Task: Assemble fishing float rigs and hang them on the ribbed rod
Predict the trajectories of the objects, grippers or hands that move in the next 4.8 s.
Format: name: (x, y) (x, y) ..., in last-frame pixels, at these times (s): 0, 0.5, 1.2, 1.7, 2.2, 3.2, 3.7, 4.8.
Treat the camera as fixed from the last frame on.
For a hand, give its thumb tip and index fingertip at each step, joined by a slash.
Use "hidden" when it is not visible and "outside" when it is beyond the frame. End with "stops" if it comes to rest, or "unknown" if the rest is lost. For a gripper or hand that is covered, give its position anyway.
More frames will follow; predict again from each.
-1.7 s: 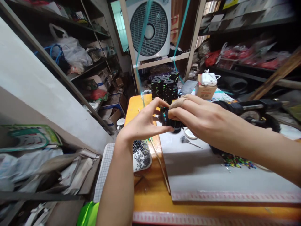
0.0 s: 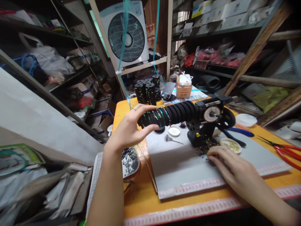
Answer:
black ribbed rod: (168, 116) (166, 116) (162, 118) (160, 118) (168, 115) (168, 115) (160, 118) (158, 119)
right hand: (211, 158)/(208, 158) (178, 118)/(182, 113) (166, 112)/(165, 112) (169, 116)/(162, 122) (195, 140)/(178, 138) (204, 151)/(201, 152) (161, 114)/(161, 114) (164, 116)/(163, 122)

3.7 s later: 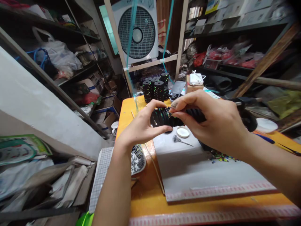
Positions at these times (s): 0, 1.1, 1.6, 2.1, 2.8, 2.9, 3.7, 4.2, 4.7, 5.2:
wooden stick with green rigs: (146, 146) (146, 146) (146, 146) (146, 146) (146, 146) (146, 146) (144, 141) (145, 133) (156, 149) (196, 175)
black ribbed rod: (172, 117) (170, 117) (169, 118) (177, 113) (181, 115) stops
left hand: (173, 128)/(168, 109) (170, 129)/(166, 109) (169, 129)/(166, 109) (168, 128)/(166, 110) (161, 102)/(156, 108) (158, 102)/(153, 102) (109, 212)/(109, 203) (120, 192)/(124, 187) (147, 154)/(156, 145) (189, 180)/(184, 171)
right hand: (177, 112)/(178, 112) (180, 115)/(179, 121) (181, 114)/(179, 121) (181, 134)/(170, 138) (231, 102)/(216, 88) (221, 110)/(203, 102) (152, 161)/(150, 154) (143, 139)/(144, 135) (179, 158)/(173, 152) (218, 179)/(201, 166)

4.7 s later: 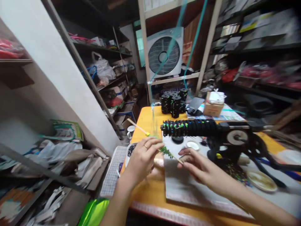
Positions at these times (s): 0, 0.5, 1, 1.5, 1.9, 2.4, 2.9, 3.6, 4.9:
wooden stick with green rigs: (165, 150) (194, 177) (195, 183) (194, 183) (193, 181) (192, 180) (185, 181) (149, 135) (154, 137)
left hand: (157, 151)/(165, 146) (186, 179)/(184, 170) (189, 184)/(186, 175) (188, 184)/(185, 176) (188, 184)/(185, 175) (189, 183)/(185, 172) (187, 180)/(184, 178) (148, 135)/(151, 132) outside
right hand: (182, 161)/(178, 157) (212, 184)/(200, 171) (216, 194)/(196, 178) (215, 192)/(207, 189) (214, 196)/(193, 178) (211, 192)/(214, 195) (205, 189)/(199, 189) (214, 191)/(207, 191) (226, 223)/outside

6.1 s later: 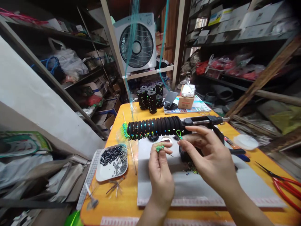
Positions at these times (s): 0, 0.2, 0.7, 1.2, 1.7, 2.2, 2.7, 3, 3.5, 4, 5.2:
small bunch of green rigs: (159, 149) (159, 147) (169, 149) (152, 148) (163, 151) (157, 150) (147, 149) (146, 149) (156, 150) (157, 153) (149, 153)
left hand: (162, 150)/(172, 155) (160, 149)/(171, 155) (171, 151)/(180, 151) (154, 150)/(164, 151) (166, 154)/(176, 156) (162, 152)/(172, 150) (151, 149)/(162, 150) (149, 150)/(162, 152) (159, 152)/(169, 158) (157, 155)/(168, 154) (151, 152)/(164, 158)
right hand: (182, 142)/(185, 132) (179, 137)/(189, 132) (176, 151)/(172, 146) (176, 136)/(183, 131) (172, 156)/(168, 150) (169, 153)/(165, 151) (170, 137)/(177, 134) (168, 137)/(177, 136) (170, 155)/(165, 150) (164, 152)/(161, 152) (168, 151)/(169, 151)

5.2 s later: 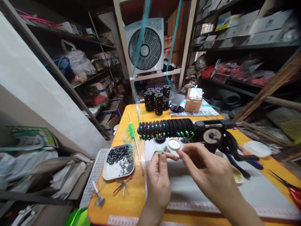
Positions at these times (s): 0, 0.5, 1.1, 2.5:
small bunch of green rigs: (160, 153) (160, 156) (154, 153) hidden
left hand: (163, 153)/(175, 159) (163, 156)/(173, 149) (158, 151)/(169, 155) (165, 140)/(163, 134)
right hand: (180, 152)/(182, 153) (178, 149)/(175, 149) (173, 146)/(179, 144) (204, 133)/(182, 121)

